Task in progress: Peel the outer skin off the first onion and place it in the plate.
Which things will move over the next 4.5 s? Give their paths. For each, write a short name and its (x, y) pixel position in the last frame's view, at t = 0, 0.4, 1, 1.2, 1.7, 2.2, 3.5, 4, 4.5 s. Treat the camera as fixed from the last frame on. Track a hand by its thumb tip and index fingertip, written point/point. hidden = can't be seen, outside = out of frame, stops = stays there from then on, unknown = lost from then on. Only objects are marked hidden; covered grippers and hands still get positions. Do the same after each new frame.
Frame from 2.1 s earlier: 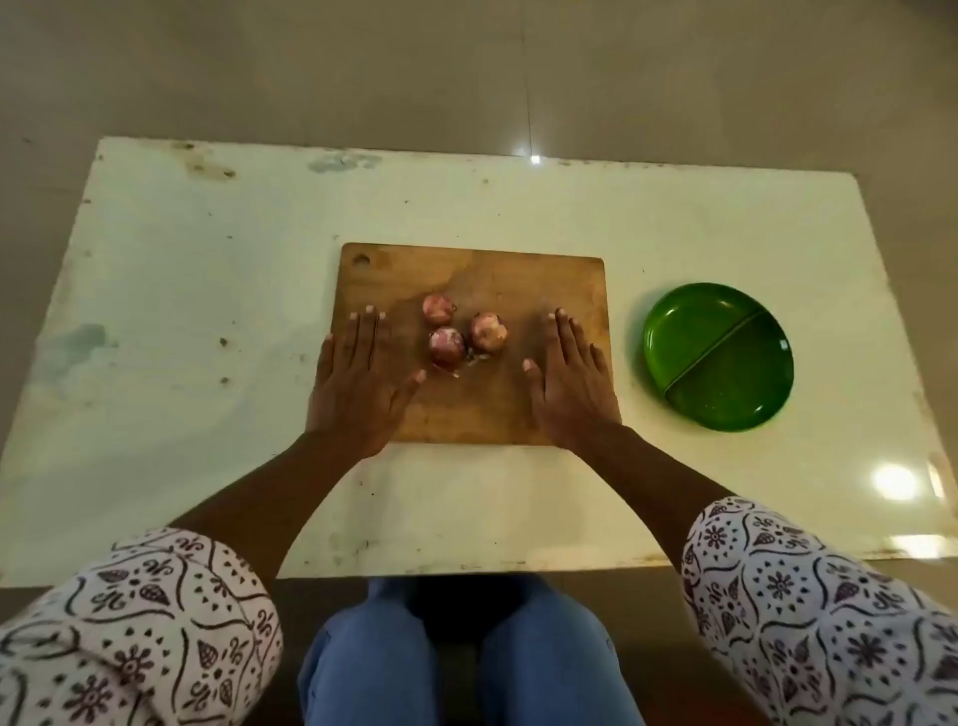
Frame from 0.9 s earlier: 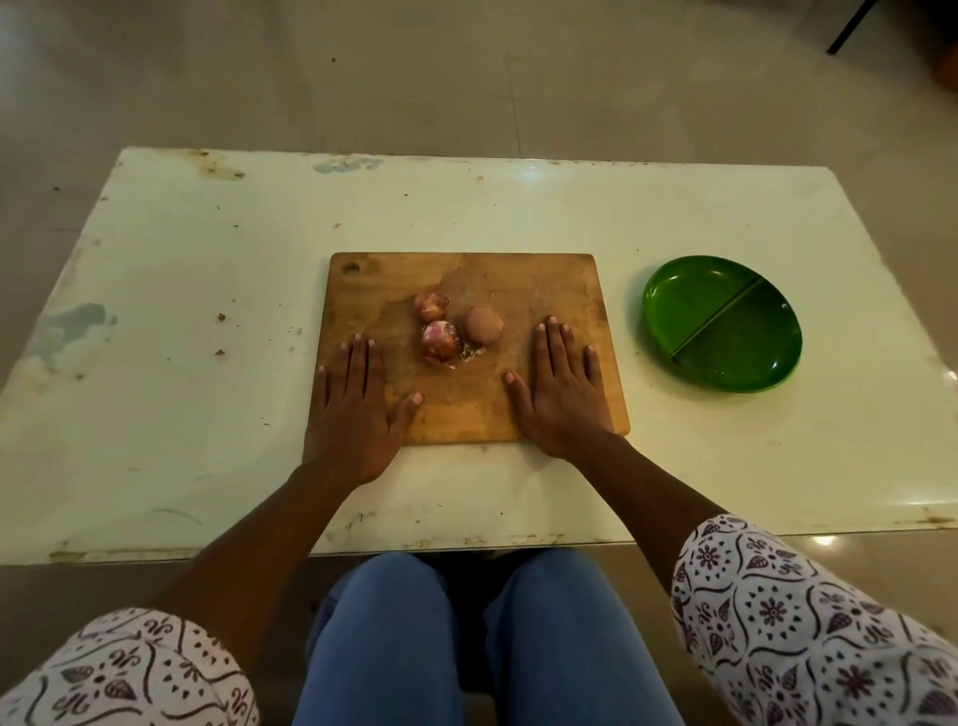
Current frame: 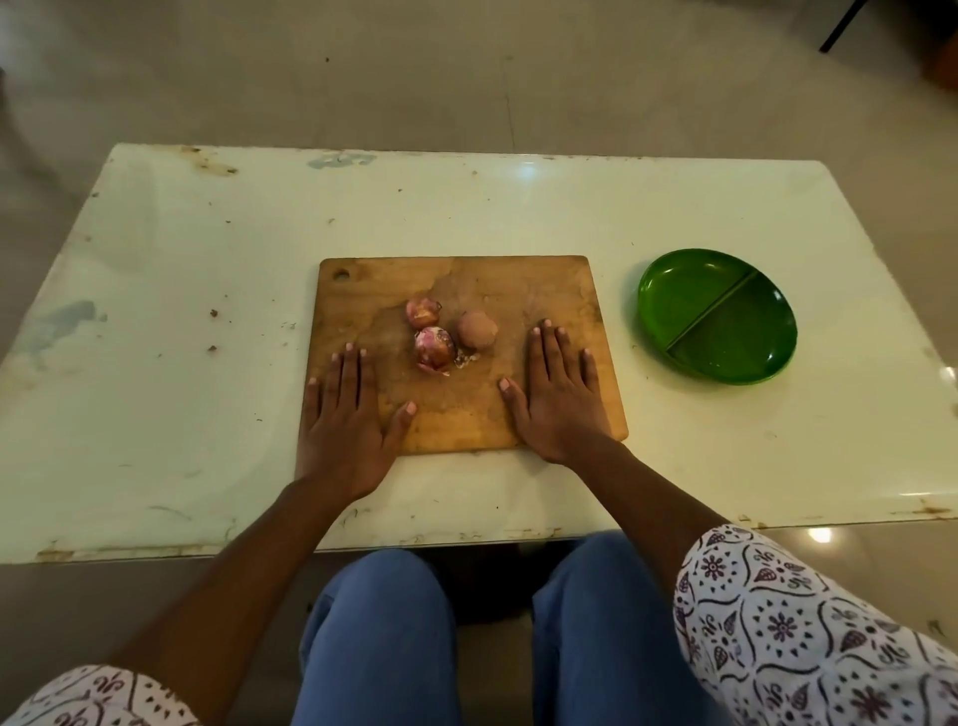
small red onion: (477, 329) (477, 329) (481, 350) (477, 351) (485, 327) (486, 323) (487, 294) (475, 294) (477, 288)
left hand: (409, 405)/(360, 348) (411, 422)/(358, 372) (411, 316)/(380, 297) (434, 318)/(407, 292) (466, 325)/(452, 304) (464, 313)/(461, 299) (453, 293)/(445, 285) (468, 303)/(443, 280) (456, 300)/(439, 277)
right hand: (504, 375)/(538, 327) (510, 399)/(541, 344) (471, 351)/(485, 303) (455, 352)/(480, 306) (458, 339)/(479, 295) (461, 327)/(466, 286) (483, 300)/(488, 269) (486, 293)/(475, 266) (485, 289)/(479, 257)

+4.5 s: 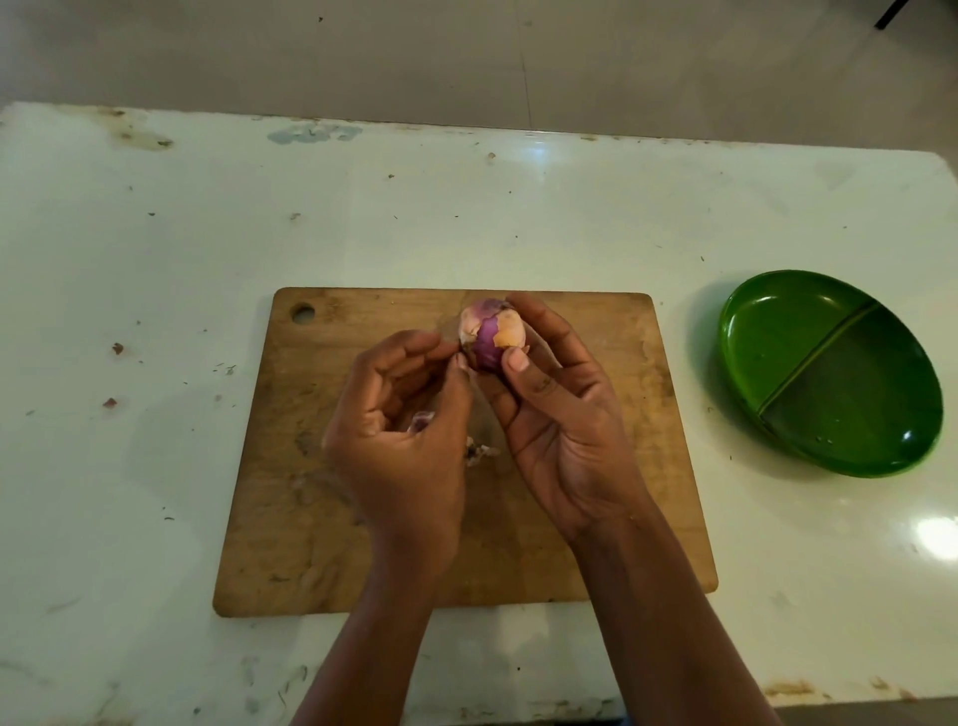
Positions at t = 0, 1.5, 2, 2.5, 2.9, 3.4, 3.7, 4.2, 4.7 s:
small red onion: (491, 332) (514, 351) (544, 343) (512, 348) (515, 349) (514, 349) (516, 346) (513, 345) (545, 340)
left hand: (461, 359)/(434, 327) (494, 379)/(497, 324) (482, 367)/(481, 336) (509, 380)/(496, 329) (506, 381)/(489, 330) (499, 378)/(483, 319) (510, 373)/(481, 297) (511, 379)/(490, 314) (485, 376)/(481, 339)
right hand: (510, 358)/(499, 295) (548, 330)/(500, 323) (584, 321)/(528, 320) (539, 333)/(510, 319) (543, 338)/(509, 327) (537, 337)/(512, 324) (539, 333)/(514, 321) (536, 332)/(512, 324) (586, 319)/(529, 317)

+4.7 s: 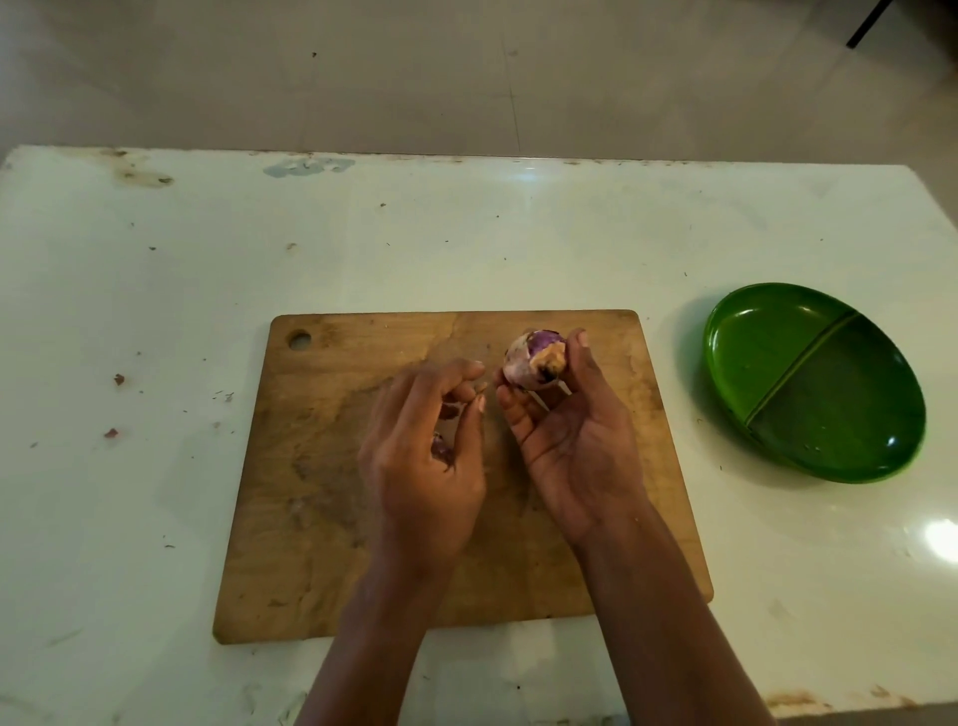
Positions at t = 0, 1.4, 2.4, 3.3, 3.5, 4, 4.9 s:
small red onion: (536, 359) (523, 365) (505, 368) (496, 370) (496, 369) (495, 369) (516, 359)
left hand: (478, 396)/(473, 361) (479, 393)/(485, 345) (514, 401)/(477, 340) (506, 399)/(461, 329) (501, 403)/(464, 336) (483, 384)/(457, 324) (435, 372)/(428, 346)
right hand: (573, 338)/(520, 338) (552, 342)/(514, 337) (540, 355)/(500, 338) (520, 363)/(496, 341) (522, 361)/(495, 338) (517, 361)/(494, 341) (544, 344)/(492, 344)

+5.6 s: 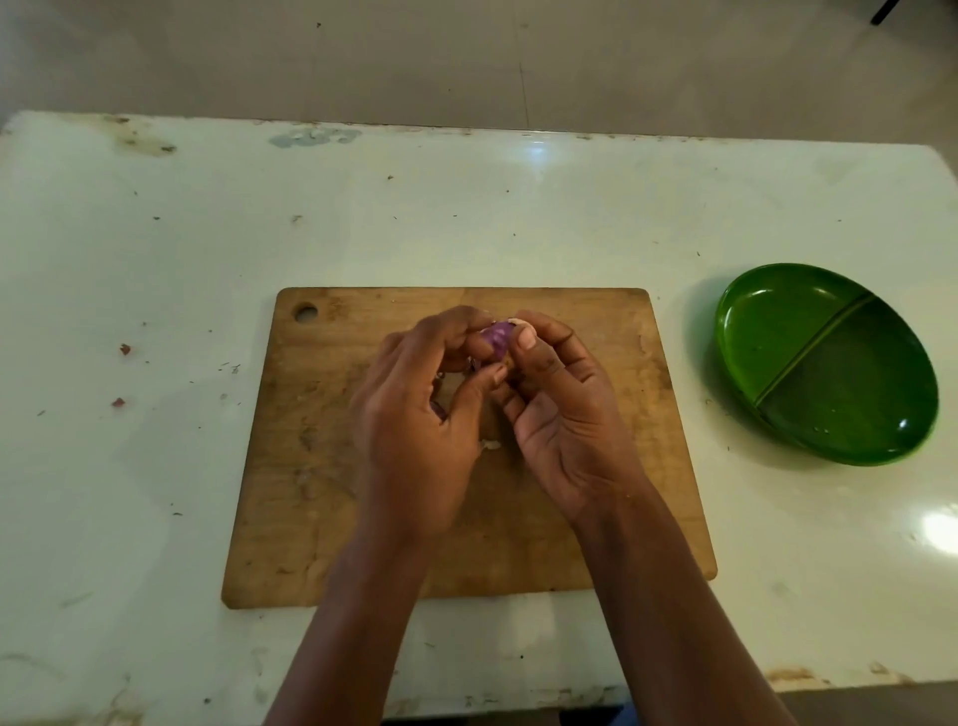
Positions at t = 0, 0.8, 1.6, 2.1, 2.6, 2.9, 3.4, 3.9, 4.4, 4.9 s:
small red onion: (495, 344) (543, 326) (531, 349) (539, 370) (538, 372) (537, 369) (550, 363) (568, 364) (546, 357) (522, 358)
left hand: (497, 361)/(476, 306) (475, 351)/(457, 312) (517, 359)/(494, 297) (543, 378)/(520, 313) (526, 371)/(524, 358) (507, 360)/(507, 348) (497, 347)/(476, 345) (467, 345)/(448, 340) (525, 360)/(493, 336) (523, 374)/(499, 340)
right hand: (522, 344)/(511, 318) (576, 317)/(537, 309) (558, 316)/(509, 318) (549, 312)/(497, 345) (546, 312)/(498, 346) (547, 316)/(503, 340) (554, 326)/(510, 342) (543, 335)/(522, 346) (573, 313)/(498, 327) (547, 318)/(493, 329)

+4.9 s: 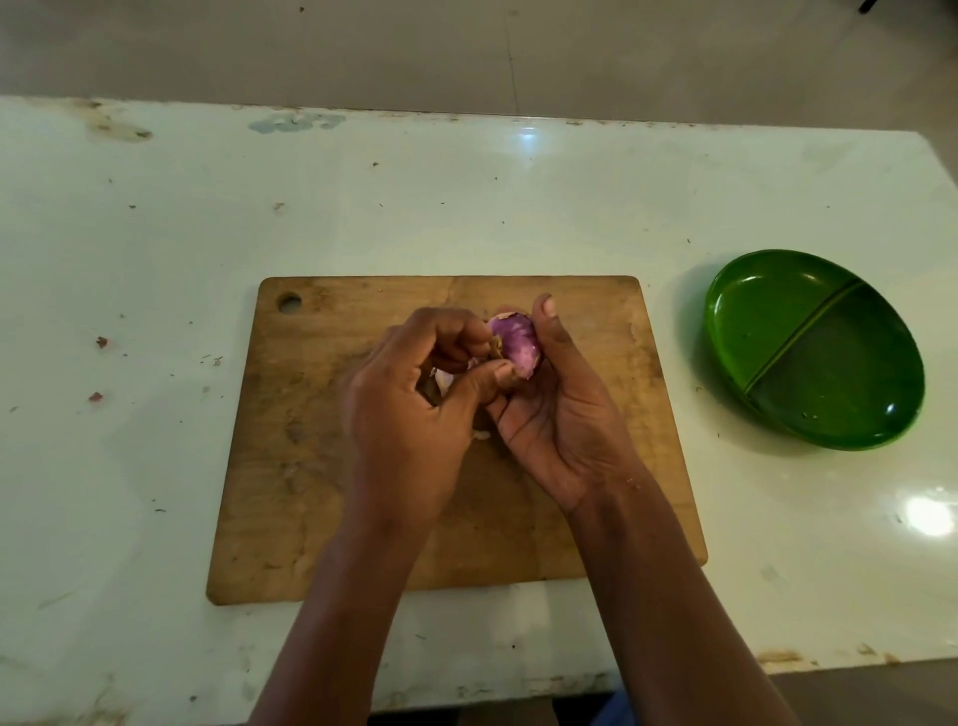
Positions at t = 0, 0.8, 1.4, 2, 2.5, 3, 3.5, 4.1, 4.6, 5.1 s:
small red onion: (512, 346) (533, 336) (517, 342) (508, 348) (506, 342) (500, 347) (519, 336) (521, 344) (543, 350) (564, 333)
left hand: (514, 361)/(489, 327) (474, 343)/(462, 316) (499, 356)/(488, 315) (487, 365)/(487, 330) (491, 341)/(456, 290) (468, 348)/(468, 316) (458, 340)/(452, 305) (479, 357)/(486, 335) (483, 365)/(507, 373) (493, 367)/(494, 350)
right hand: (537, 304)/(483, 317) (564, 299)/(494, 299) (546, 299)/(490, 309) (531, 312)/(495, 316) (535, 315)/(498, 310) (526, 311)/(484, 310) (553, 304)/(497, 301) (545, 303)/(490, 313) (544, 322)/(511, 316) (582, 296)/(532, 305)

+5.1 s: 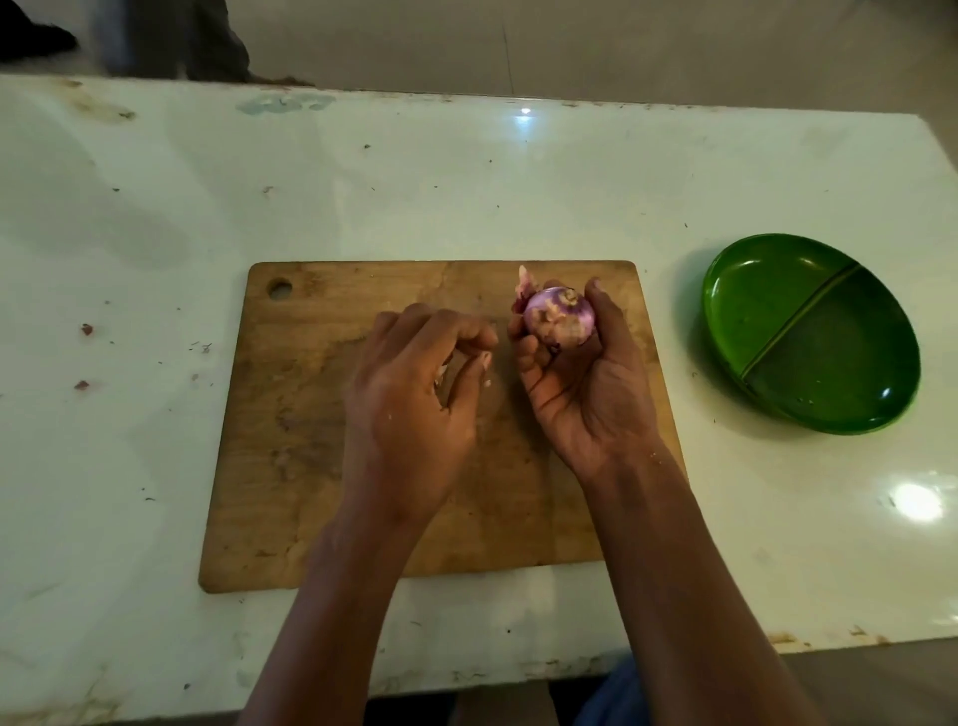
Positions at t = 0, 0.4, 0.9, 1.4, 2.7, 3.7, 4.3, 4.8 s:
small red onion: (558, 317) (521, 333) (533, 341) (597, 343) (546, 337) (512, 348) stops
left hand: (486, 351)/(487, 334) (505, 345)/(501, 296) (494, 346)/(466, 359) (422, 319)/(384, 311) (503, 354)/(501, 323) (522, 380)/(500, 293) (514, 380)/(494, 287) (509, 384)/(491, 286)
right hand: (577, 280)/(527, 289) (537, 288)/(493, 299) (533, 302)/(494, 310) (590, 308)/(556, 320) (559, 287)/(525, 310) (529, 299)/(489, 322) stops

